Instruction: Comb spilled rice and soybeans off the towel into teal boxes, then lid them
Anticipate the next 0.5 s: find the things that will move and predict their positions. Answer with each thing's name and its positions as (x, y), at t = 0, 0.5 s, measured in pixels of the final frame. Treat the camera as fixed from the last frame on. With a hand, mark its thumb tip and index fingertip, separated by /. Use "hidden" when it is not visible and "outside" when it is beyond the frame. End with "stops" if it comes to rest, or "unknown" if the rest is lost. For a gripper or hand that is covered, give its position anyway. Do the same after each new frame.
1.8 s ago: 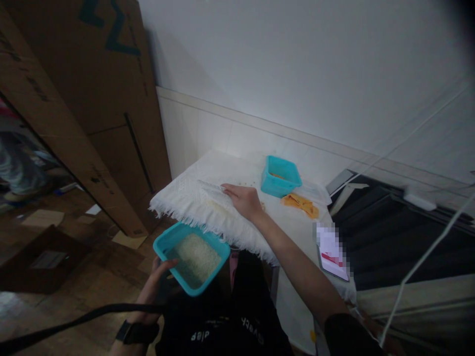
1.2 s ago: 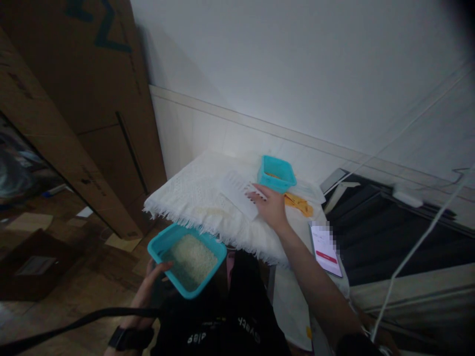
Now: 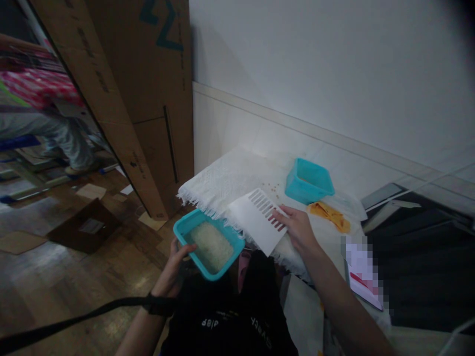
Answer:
white slotted plastic comb: (259, 220) (249, 207)
right hand: (269, 210)/(268, 211) (256, 200)/(256, 199)

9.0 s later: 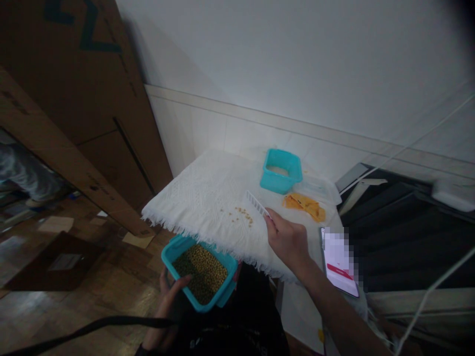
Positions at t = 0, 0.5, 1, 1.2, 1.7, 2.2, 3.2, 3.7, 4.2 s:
white slotted plastic comb: (256, 206) (249, 209) (238, 216) (275, 222) (274, 244) (272, 243) (261, 234) (246, 249) (243, 219)
left hand: (191, 276)/(178, 259) (190, 272)/(177, 259) (197, 268)/(184, 256) (197, 267)/(185, 255) (196, 269)/(181, 253) (197, 271)/(179, 253) unknown
right hand: (268, 217)/(262, 210) (264, 219)/(256, 213) (258, 223)/(250, 216) (287, 216)/(286, 209) (287, 232)/(286, 228) (283, 231)/(283, 226) (270, 223)/(270, 219) (256, 232)/(254, 227) (250, 207)/(250, 205)

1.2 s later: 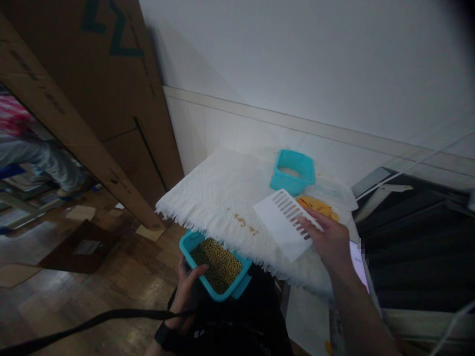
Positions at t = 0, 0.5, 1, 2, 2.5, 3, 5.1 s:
teal box of soybeans: (216, 265) (215, 264) (215, 264) (211, 262) (208, 261) (209, 261) (222, 191)
white slotted plastic comb: (284, 223) (282, 245) (280, 245) (268, 235) (252, 249) (251, 219) (289, 214)
right hand: (297, 217)/(297, 211) (296, 234)/(296, 230) (293, 233)/(292, 229) (279, 224)/(279, 220) (264, 232)/(263, 227) (260, 207)/(259, 205) (319, 216)/(315, 218)

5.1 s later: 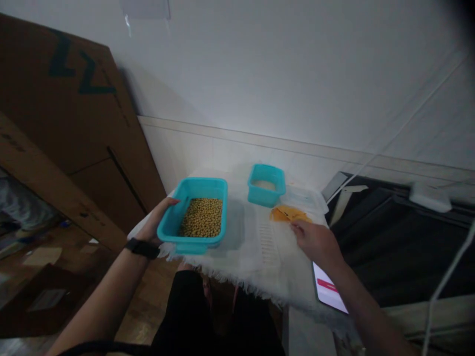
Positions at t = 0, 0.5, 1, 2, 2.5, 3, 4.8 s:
teal box of soybeans: (195, 215) (214, 194) (228, 179) stops
translucent lid with teal handle: (305, 201) (305, 201) (305, 201) (305, 201) (300, 199) (298, 200) (259, 191)
right hand: (293, 226)/(290, 228) (301, 208)/(299, 212) (315, 213)/(301, 214) (318, 209)/(307, 211) (316, 211)/(306, 212) (310, 212)/(303, 213) (267, 171)/(268, 174)

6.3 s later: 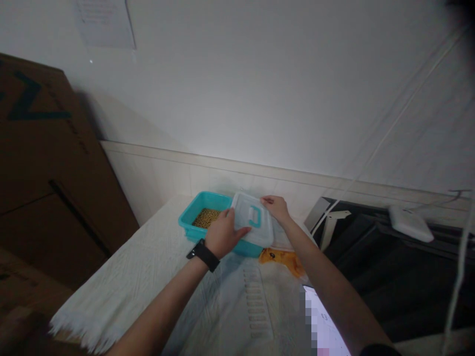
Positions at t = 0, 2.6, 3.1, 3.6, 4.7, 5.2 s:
translucent lid with teal handle: (282, 237) (282, 237) (282, 237) (282, 237) (268, 183) (202, 210)
right hand: (260, 201)/(259, 201) (256, 196)/(256, 199) (250, 202)/(248, 199) (287, 209)/(287, 209) (291, 184)/(293, 174) (206, 228)/(194, 224)

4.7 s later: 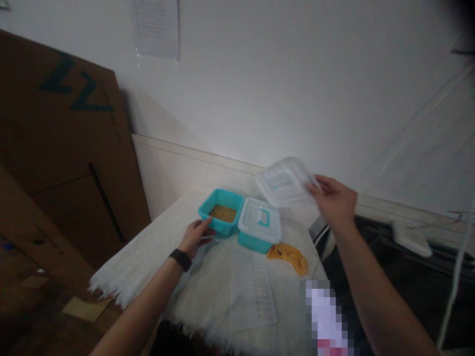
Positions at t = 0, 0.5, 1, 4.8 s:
translucent lid with teal handle: (287, 183) (221, 203) (222, 204) (315, 197)
right hand: (306, 187)/(308, 179) (223, 219)/(213, 214) (221, 227)/(213, 221) (253, 324)/(255, 290)

